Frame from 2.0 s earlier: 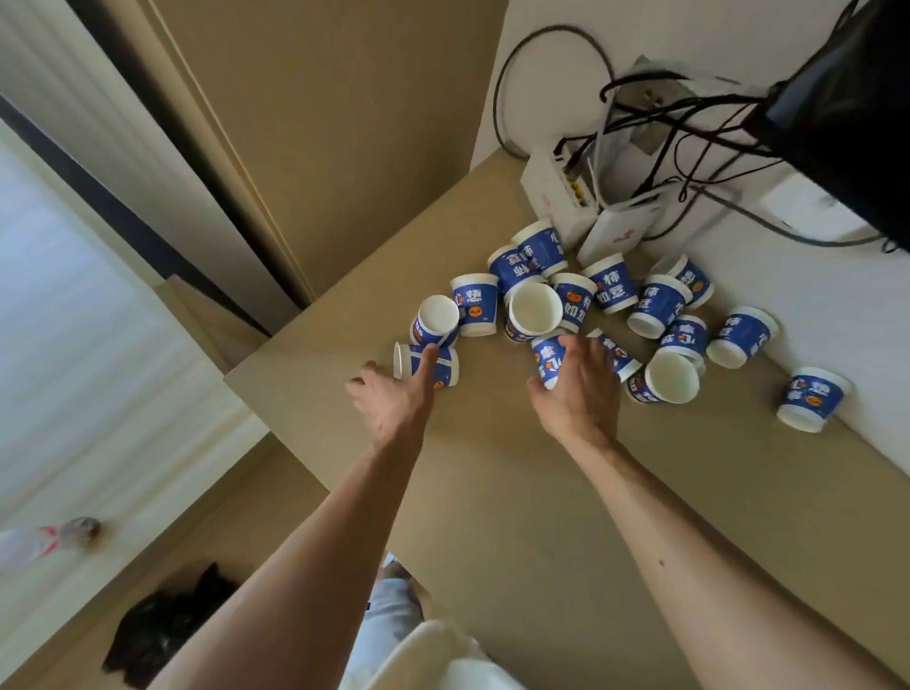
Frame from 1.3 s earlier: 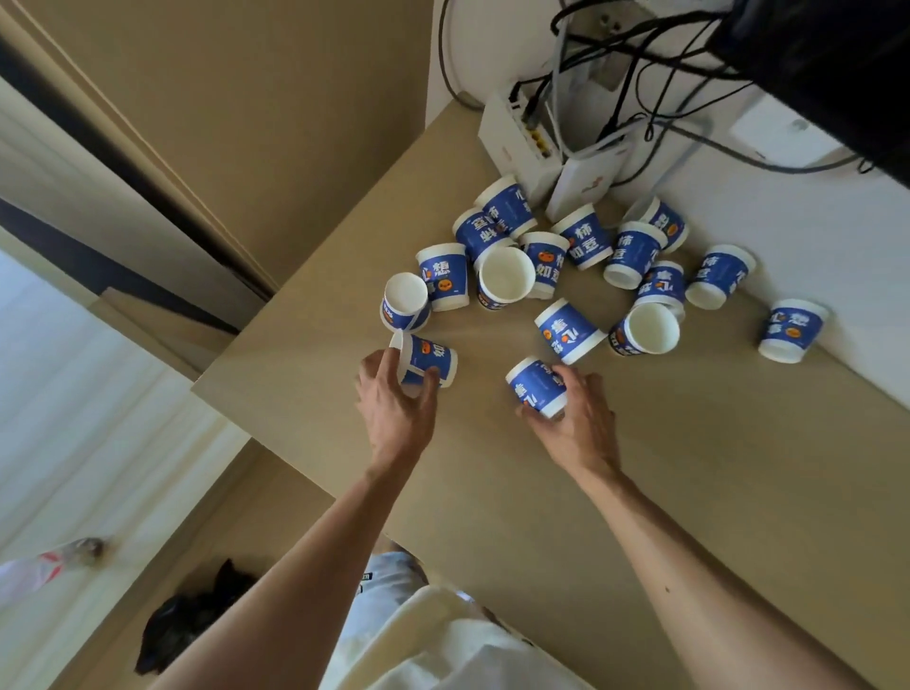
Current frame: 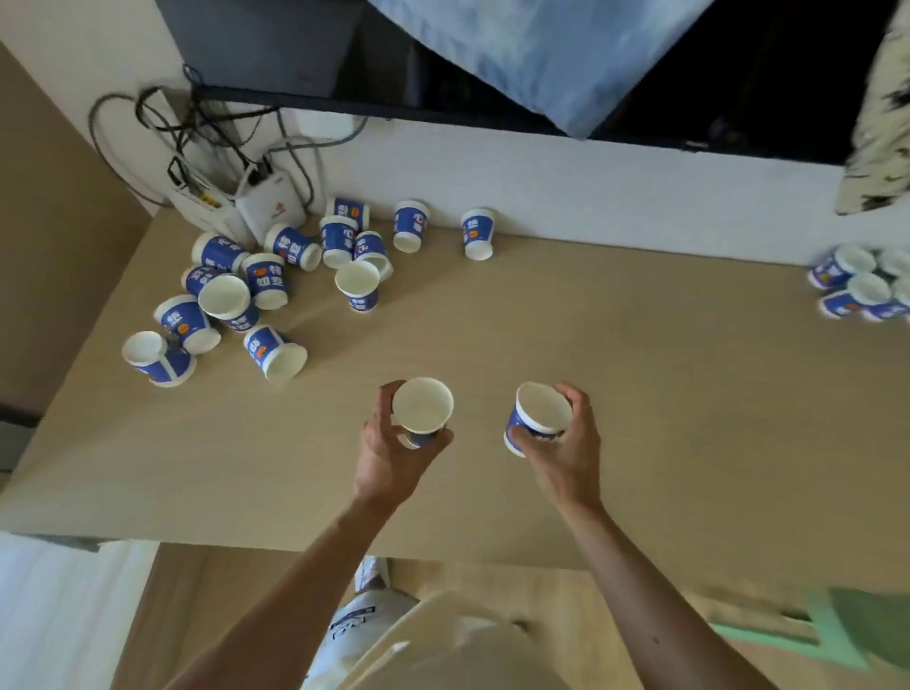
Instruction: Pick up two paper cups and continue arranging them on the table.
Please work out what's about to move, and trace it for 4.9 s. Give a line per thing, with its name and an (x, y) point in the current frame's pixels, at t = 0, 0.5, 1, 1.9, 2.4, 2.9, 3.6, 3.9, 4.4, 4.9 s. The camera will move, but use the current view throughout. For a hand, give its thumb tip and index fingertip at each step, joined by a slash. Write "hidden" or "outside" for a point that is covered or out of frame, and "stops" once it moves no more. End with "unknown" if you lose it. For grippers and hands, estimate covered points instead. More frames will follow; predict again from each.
blue and white paper cup: (422, 411) (747, 512) outside outside outside outside outside outside outside outside
blue and white paper cup: (537, 417) (865, 546) outside outside outside outside stops
left hand: (448, 434)/(414, 391) (741, 531)/(715, 475) outside outside outside outside outside outside outside outside
right hand: (514, 430)/(551, 388) (825, 551)/(889, 521) outside outside outside outside outside outside outside outside

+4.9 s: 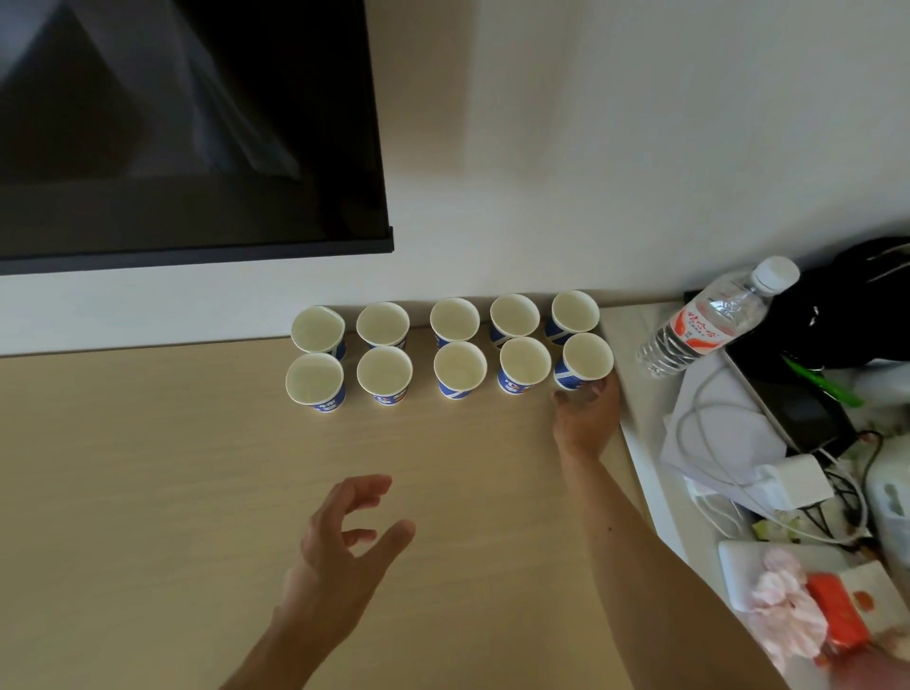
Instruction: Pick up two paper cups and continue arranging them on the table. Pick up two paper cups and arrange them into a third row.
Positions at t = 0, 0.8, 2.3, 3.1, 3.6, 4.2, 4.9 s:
left hand: (407, 527)/(393, 490) outside outside outside outside outside outside
right hand: (551, 391)/(591, 366) (192, 609)/(221, 546) outside outside outside outside outside

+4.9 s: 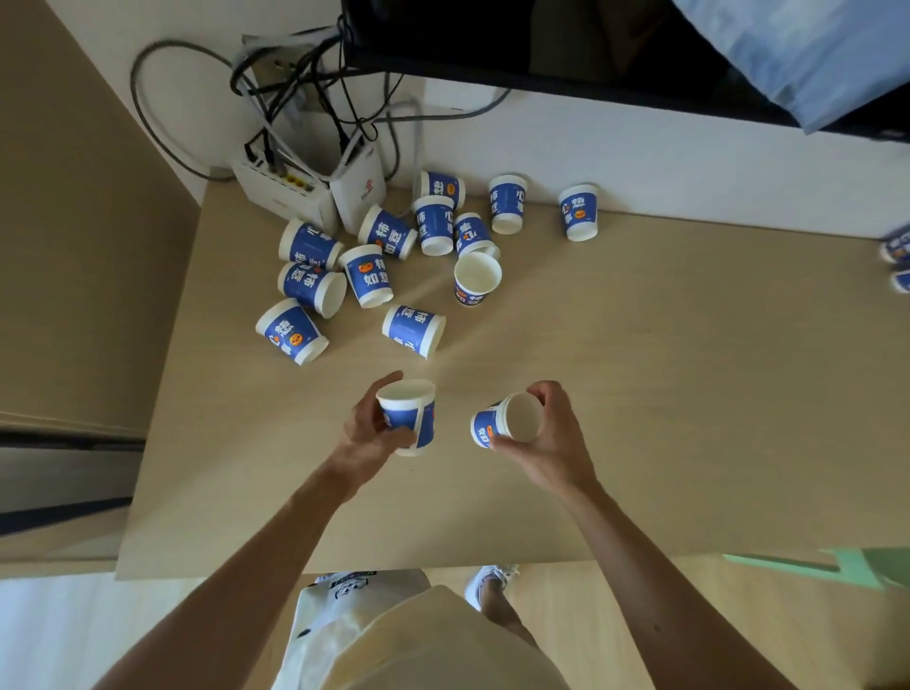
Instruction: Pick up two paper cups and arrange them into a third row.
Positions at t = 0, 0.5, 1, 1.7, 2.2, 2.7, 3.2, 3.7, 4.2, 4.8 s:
blue and white paper cup: (516, 418) (510, 415) (623, 438) outside outside outside outside outside outside outside
blue and white paper cup: (488, 427) (484, 423) (607, 467) outside outside outside outside outside outside outside
left hand: (413, 440)/(409, 385) (425, 462)/(382, 376) (608, 467)/(574, 401) outside outside outside outside outside outside outside
right hand: (489, 440)/(524, 399) (484, 436)/(521, 395) (576, 456)/(608, 397) outside outside outside outside outside outside outside

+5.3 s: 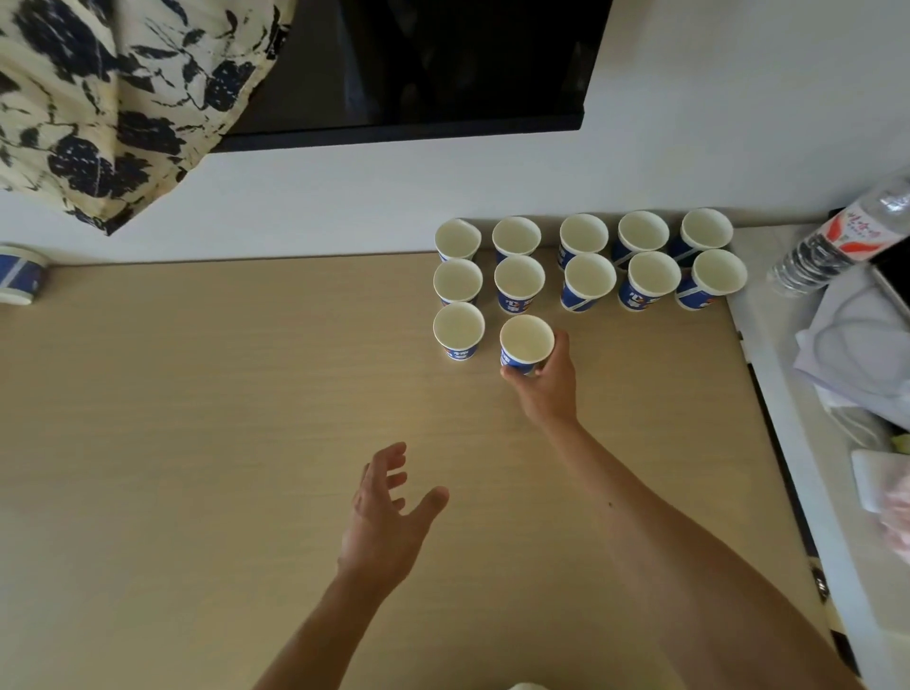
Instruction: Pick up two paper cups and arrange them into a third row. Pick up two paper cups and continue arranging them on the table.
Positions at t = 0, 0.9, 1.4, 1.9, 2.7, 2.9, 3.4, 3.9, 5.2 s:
left hand: (442, 488)/(407, 444) (385, 488)/(360, 455) outside/(14, 570) outside outside outside outside outside outside
right hand: (503, 368)/(535, 338) (514, 402)/(551, 372) (229, 489)/(252, 454) outside outside outside outside outside outside

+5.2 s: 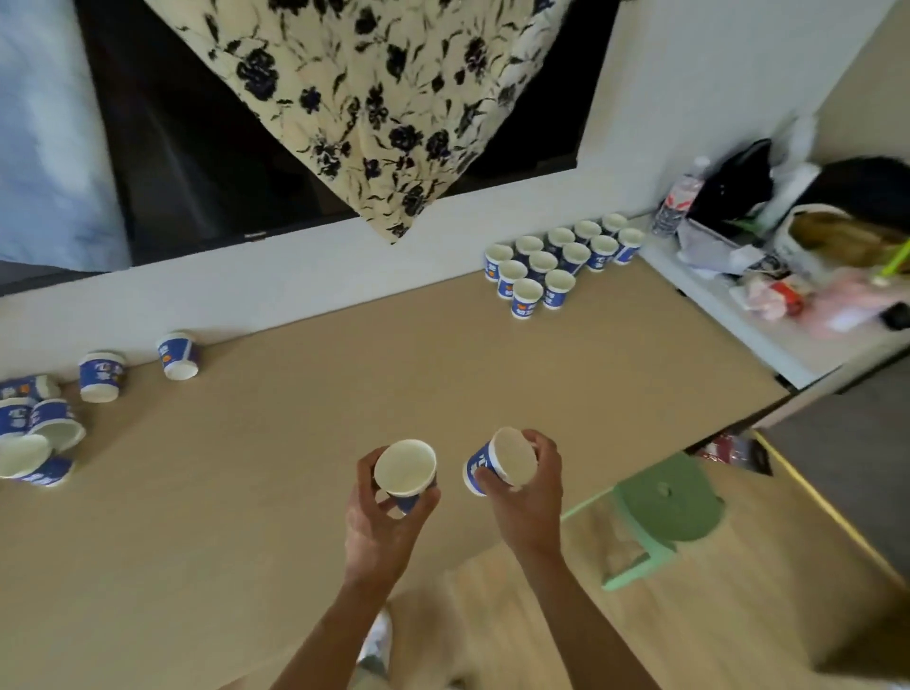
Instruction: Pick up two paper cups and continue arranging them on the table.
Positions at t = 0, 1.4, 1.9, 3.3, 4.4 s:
blue and white paper cup: (405, 474) (599, 308) (603, 307) (640, 267) (621, 268)
blue and white paper cup: (500, 461) (614, 290) (594, 279) stops
left hand: (436, 494)/(400, 455) (622, 315)/(591, 294) (626, 318)/(596, 295) (639, 311)/(604, 294) (607, 323)/(582, 312)
right hand: (479, 471)/(520, 434) (605, 298)/(620, 278) (588, 290)/(598, 273) (632, 280)/(642, 263) (631, 320)/(645, 303)

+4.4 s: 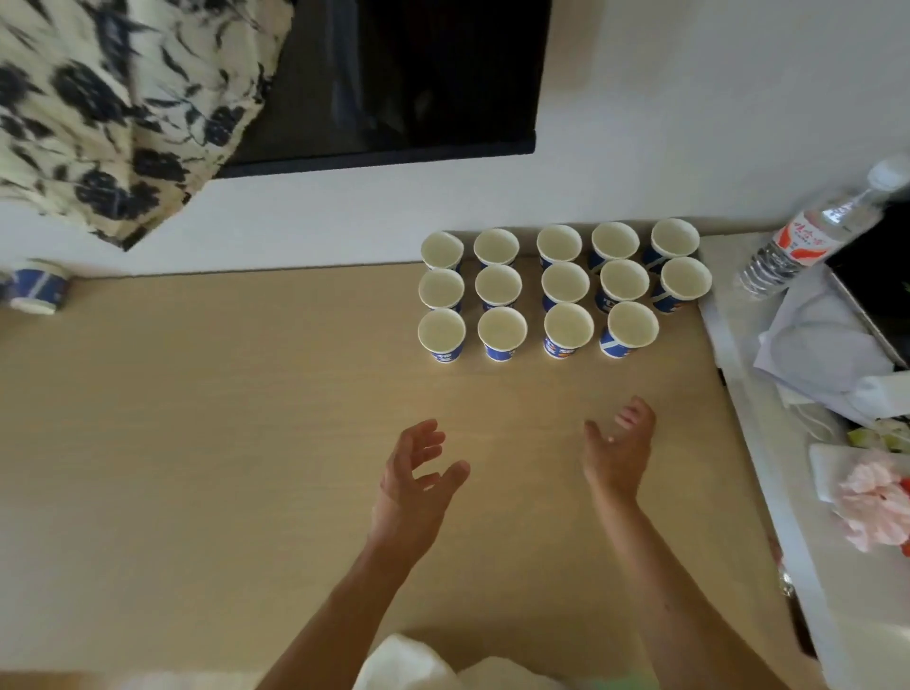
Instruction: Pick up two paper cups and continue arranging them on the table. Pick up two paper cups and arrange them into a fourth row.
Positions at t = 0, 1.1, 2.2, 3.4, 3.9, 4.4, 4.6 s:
blue and white paper cup: hidden outside outside outside outside outside (7, 611)
blue and white paper cup: hidden outside outside outside outside (105, 655) (184, 651)
left hand: (463, 461)/(439, 423) outside outside outside outside outside (27, 660)/outside
right hand: (584, 424)/(628, 402) outside outside outside outside outside/(111, 639) (100, 676)/(195, 635)

